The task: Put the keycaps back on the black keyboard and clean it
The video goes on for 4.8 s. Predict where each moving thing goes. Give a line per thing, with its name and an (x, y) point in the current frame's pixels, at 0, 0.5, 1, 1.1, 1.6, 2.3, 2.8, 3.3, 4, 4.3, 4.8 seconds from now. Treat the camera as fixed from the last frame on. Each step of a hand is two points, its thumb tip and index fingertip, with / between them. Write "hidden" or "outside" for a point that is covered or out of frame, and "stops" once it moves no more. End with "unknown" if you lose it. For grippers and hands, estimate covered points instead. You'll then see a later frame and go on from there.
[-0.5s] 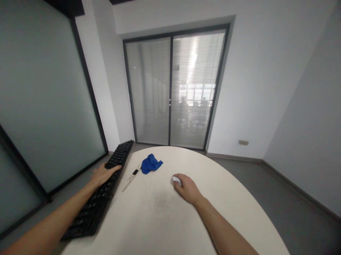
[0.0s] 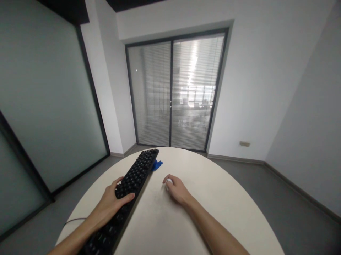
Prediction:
black keyboard: (125, 195) (149, 209) (155, 206) (156, 206) (154, 210) (151, 208) (166, 195) (170, 208) (166, 206) stops
crumpled white wipe: (169, 182) (182, 177) (193, 173) (191, 173) hidden hidden hidden hidden (178, 183) (184, 182) (192, 181)
left hand: (132, 192)/(122, 177) (151, 215)/(145, 191) (158, 215)/(151, 187) (160, 216)/(153, 186) (163, 217)/(164, 192) (149, 215)/(155, 197) (129, 194)/(133, 188) (138, 185)/(136, 188) stops
right hand: (168, 180)/(164, 183) (177, 167)/(174, 173) (196, 171)/(192, 169) (194, 169)/(190, 169) (189, 179)/(183, 181) (199, 205)/(191, 189) (205, 198)/(207, 190) (204, 192)/(205, 193) (184, 193)/(174, 185) (184, 195)/(171, 185) (200, 183)/(193, 176)

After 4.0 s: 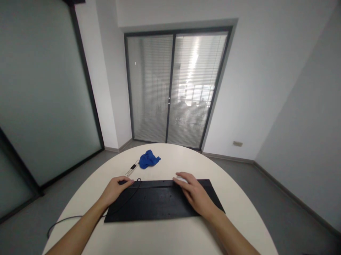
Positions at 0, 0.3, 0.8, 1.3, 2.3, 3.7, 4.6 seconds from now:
crumpled white wipe: (178, 178) (184, 177) (191, 176) (213, 179) (216, 183) stops
left hand: (135, 180)/(133, 183) (135, 180)/(133, 183) (135, 180)/(133, 183) (135, 181)/(133, 183) (134, 181)/(132, 183) (145, 226)/(157, 192) (161, 223)/(164, 186)
right hand: (183, 187)/(173, 179) (182, 189)/(170, 180) (198, 179)/(191, 172) (213, 175)/(211, 173) (161, 230)/(155, 195) (175, 203)/(173, 179) (182, 202)/(179, 179)

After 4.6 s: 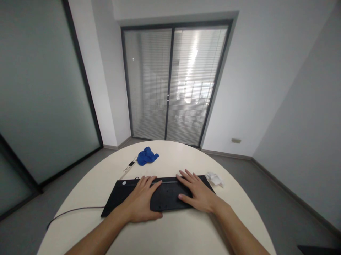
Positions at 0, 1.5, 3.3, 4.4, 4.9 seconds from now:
black keyboard: (163, 194) (154, 182) (153, 185) (152, 188) (157, 184)
left hand: (159, 218)/(162, 182) (151, 199)/(152, 170) (149, 201)/(152, 173) (133, 189)/(135, 188) (136, 180)/(133, 185)
right hand: (179, 197)/(177, 175) (200, 187)/(201, 189) (204, 175)/(196, 163) (202, 167)/(198, 170) (203, 164)/(203, 174)

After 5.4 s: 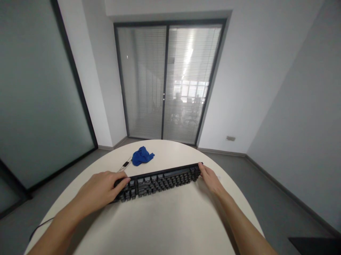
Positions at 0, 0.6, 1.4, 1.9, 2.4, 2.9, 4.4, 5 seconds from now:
black keyboard: (152, 183) (152, 181) (129, 155) (135, 163) (161, 180) (169, 187) (170, 191) (170, 191)
left hand: (129, 179)/(126, 184) (139, 188)/(137, 187) (135, 172)/(132, 166) (134, 175)/(134, 166) (113, 170)/(116, 170) (126, 171)/(127, 173) (153, 186)/(156, 178) (158, 187)/(159, 185)
right hand: (198, 163)/(195, 172) (209, 161)/(199, 162) (180, 177)/(176, 187) (180, 174)/(177, 185) (201, 169)/(200, 179) (203, 173)/(207, 184) (170, 187)/(168, 168) (161, 190)/(157, 183)

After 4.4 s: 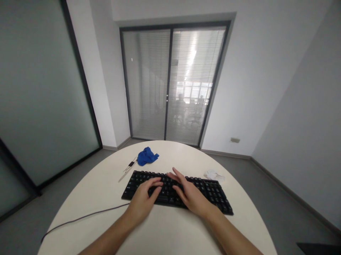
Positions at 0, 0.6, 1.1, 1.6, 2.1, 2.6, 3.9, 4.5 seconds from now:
crumpled white wipe: (214, 176) (214, 176) (214, 176) (214, 176) (207, 177) (190, 177) (192, 177) (194, 177)
left hand: (159, 186)/(161, 178) (163, 187)/(164, 185) (164, 189)/(163, 185) (139, 173)/(139, 173) (141, 182)/(139, 185) (137, 185)/(140, 185) (140, 183)/(142, 182) (144, 183)/(143, 181)
right hand: (176, 187)/(173, 168) (167, 190)/(162, 183) (166, 190)/(162, 185) (195, 170)/(193, 167) (211, 174)/(208, 174) (190, 179)/(186, 176) (189, 180)/(190, 177) (190, 179)/(192, 177)

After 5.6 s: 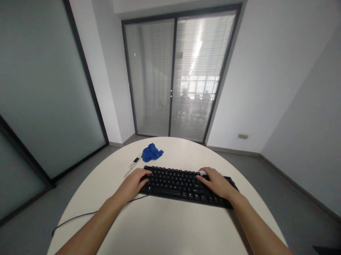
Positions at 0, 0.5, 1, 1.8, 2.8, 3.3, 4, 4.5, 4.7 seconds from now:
black keyboard: (185, 186) (185, 186) (185, 186) (197, 184) stops
crumpled white wipe: (202, 173) (203, 173) (203, 173) (189, 175) (172, 169) (173, 170) (168, 171) (171, 170) (167, 168)
left hand: (148, 179)/(152, 174) (149, 179)/(151, 179) (148, 185)/(151, 177) (155, 199)/(154, 168) (157, 182)/(153, 166) (152, 172)/(154, 166) stops
right hand: (198, 176)/(199, 173) (198, 176)/(199, 174) (198, 176)/(199, 173) (190, 178)/(185, 170) (173, 170)/(168, 166) (174, 171)/(168, 165) (174, 171)/(165, 165) (169, 169)/(164, 167) (170, 170)/(164, 164)

